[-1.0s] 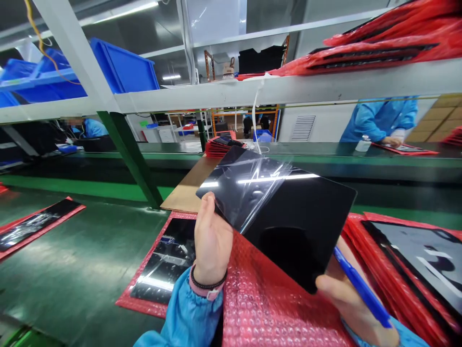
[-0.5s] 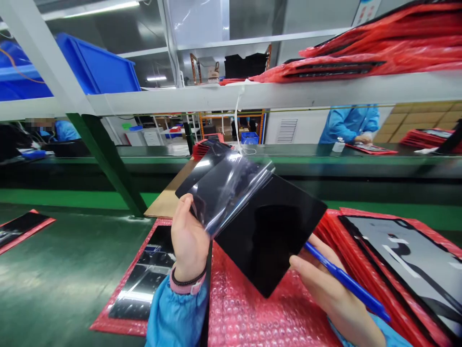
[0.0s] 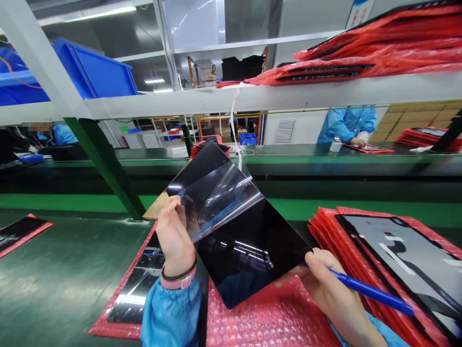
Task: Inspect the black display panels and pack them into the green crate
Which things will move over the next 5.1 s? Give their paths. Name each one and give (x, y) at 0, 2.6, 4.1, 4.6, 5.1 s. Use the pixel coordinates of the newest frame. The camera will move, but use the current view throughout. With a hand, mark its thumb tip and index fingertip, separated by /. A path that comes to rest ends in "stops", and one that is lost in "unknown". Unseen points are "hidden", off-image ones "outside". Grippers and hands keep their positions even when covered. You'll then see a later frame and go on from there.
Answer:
black display panel with clear film: (235, 224) (280, 281) (267, 277) (283, 278) (280, 287)
blue pen: (365, 288) (422, 243) hidden (365, 229) (364, 232)
left hand: (174, 202)/(176, 202) (213, 318)/(147, 237) (217, 230)/(214, 194) (214, 240)/(224, 198) (240, 233)/(234, 204)
right hand: (303, 251)/(298, 274) (333, 224)/(382, 226) unknown

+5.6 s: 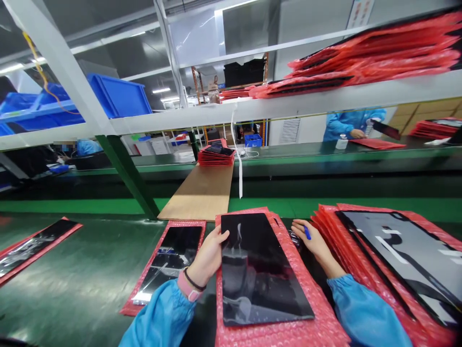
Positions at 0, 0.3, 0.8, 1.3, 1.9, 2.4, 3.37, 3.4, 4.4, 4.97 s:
black display panel with clear film: (258, 266) (258, 267) (258, 267) (257, 268) (186, 259) (171, 261) (172, 253) stops
black display panel with clear film: hidden hidden hidden hidden (261, 268) (261, 268) (261, 268) (261, 268) (260, 254) (266, 234)
blue pen: (307, 232) (309, 237) (308, 244) (290, 250) (328, 251) (310, 255) (312, 256) (312, 256) (374, 252) (365, 255)
red bubble wrap sleeve: (263, 280) (263, 280) (263, 280) (262, 277) (187, 270) (173, 270) (172, 261) stops
left hand: (234, 230)/(234, 224) (227, 231)/(223, 234) (226, 242)/(217, 246) (232, 237)/(229, 236) (174, 243)/(181, 226) (163, 249)/(168, 241) (227, 260)/(230, 240) (227, 259)/(230, 240) (238, 226)/(235, 213) (239, 211)/(235, 196)
right hand: (294, 220)/(292, 218) (293, 227)/(291, 225) (282, 229)/(279, 222) (266, 248)/(259, 234) (294, 230)/(283, 227) (285, 238)/(275, 248) (272, 252)/(292, 269) (272, 252)/(291, 268) (341, 219)/(324, 220) (304, 230)/(302, 233)

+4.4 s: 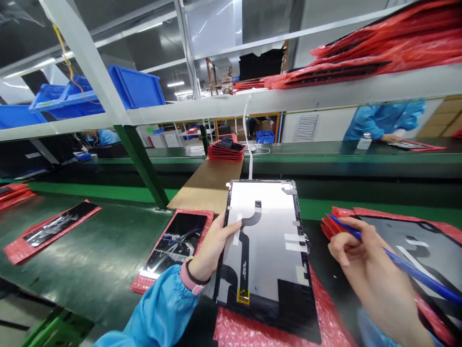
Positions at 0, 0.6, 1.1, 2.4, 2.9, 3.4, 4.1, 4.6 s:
black display panel with clear film: (266, 251) (274, 231) (271, 227) (296, 227) (309, 225) (253, 197) (255, 210) (248, 224)
blue pen: (397, 262) (386, 264) (362, 258) hidden hidden (343, 256) (366, 281) (386, 291)
left hand: (244, 221)/(243, 208) (246, 206)/(243, 190) (247, 208)/(242, 190) (274, 265)/(303, 267) (243, 203)/(241, 208) (210, 202)/(211, 201) (200, 194)/(202, 194) (195, 196)/(197, 199)
right hand: (360, 223)/(339, 222) (316, 231)/(313, 234) (302, 227)/(315, 241) unknown

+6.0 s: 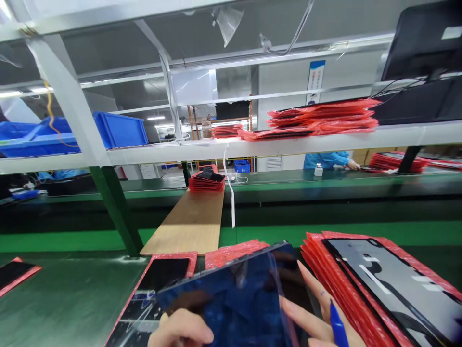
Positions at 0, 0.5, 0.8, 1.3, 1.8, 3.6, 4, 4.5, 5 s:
black display panel with clear film: (242, 308) (261, 304) (273, 302) (273, 284) (269, 286) (263, 313) (286, 319) (249, 309) (247, 313)
blue pen: (338, 325) (335, 296) (334, 278) (305, 252) (301, 251) hidden (308, 252) (299, 264) (305, 270)

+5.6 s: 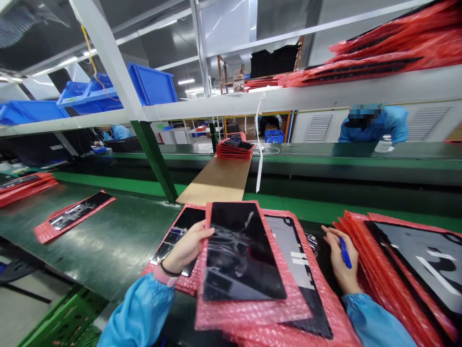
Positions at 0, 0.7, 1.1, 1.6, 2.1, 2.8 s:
black display panel with clear film: (240, 251) (182, 242) (184, 236) stops
black display panel with clear film: (295, 265) (295, 265) (295, 265) (295, 265) (281, 262) (282, 239)
blue pen: (344, 252) (365, 261) (343, 285) (337, 284) (344, 277) (394, 271)
red bubble wrap sleeve: (245, 266) (181, 249) (182, 243) stops
left hand: (218, 230)/(220, 224) (179, 227)/(182, 221) (179, 224)/(177, 218) (241, 257)/(242, 246) (253, 241)/(252, 240) (259, 222)/(254, 200)
right hand: (328, 232)/(327, 229) (339, 231)/(336, 227) (299, 259)/(299, 266) (293, 269)/(311, 288) (296, 255)/(309, 273) (355, 228)/(342, 216)

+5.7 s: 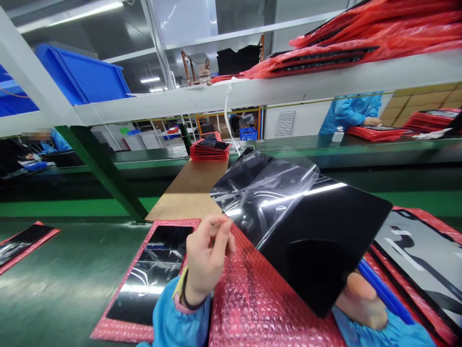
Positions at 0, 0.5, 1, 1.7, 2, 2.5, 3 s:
black display panel with clear film: (302, 222) (273, 217) (243, 207) (238, 232) (233, 232) (251, 261) (259, 266)
blue pen: hidden hidden hidden (382, 293) (395, 299) (367, 297) (338, 289)
left hand: (228, 225)/(232, 226) (198, 206)/(202, 202) (177, 209)/(183, 206) (170, 204)/(176, 203) (174, 202)/(178, 204) (197, 215)/(213, 210) (199, 238)/(215, 233)

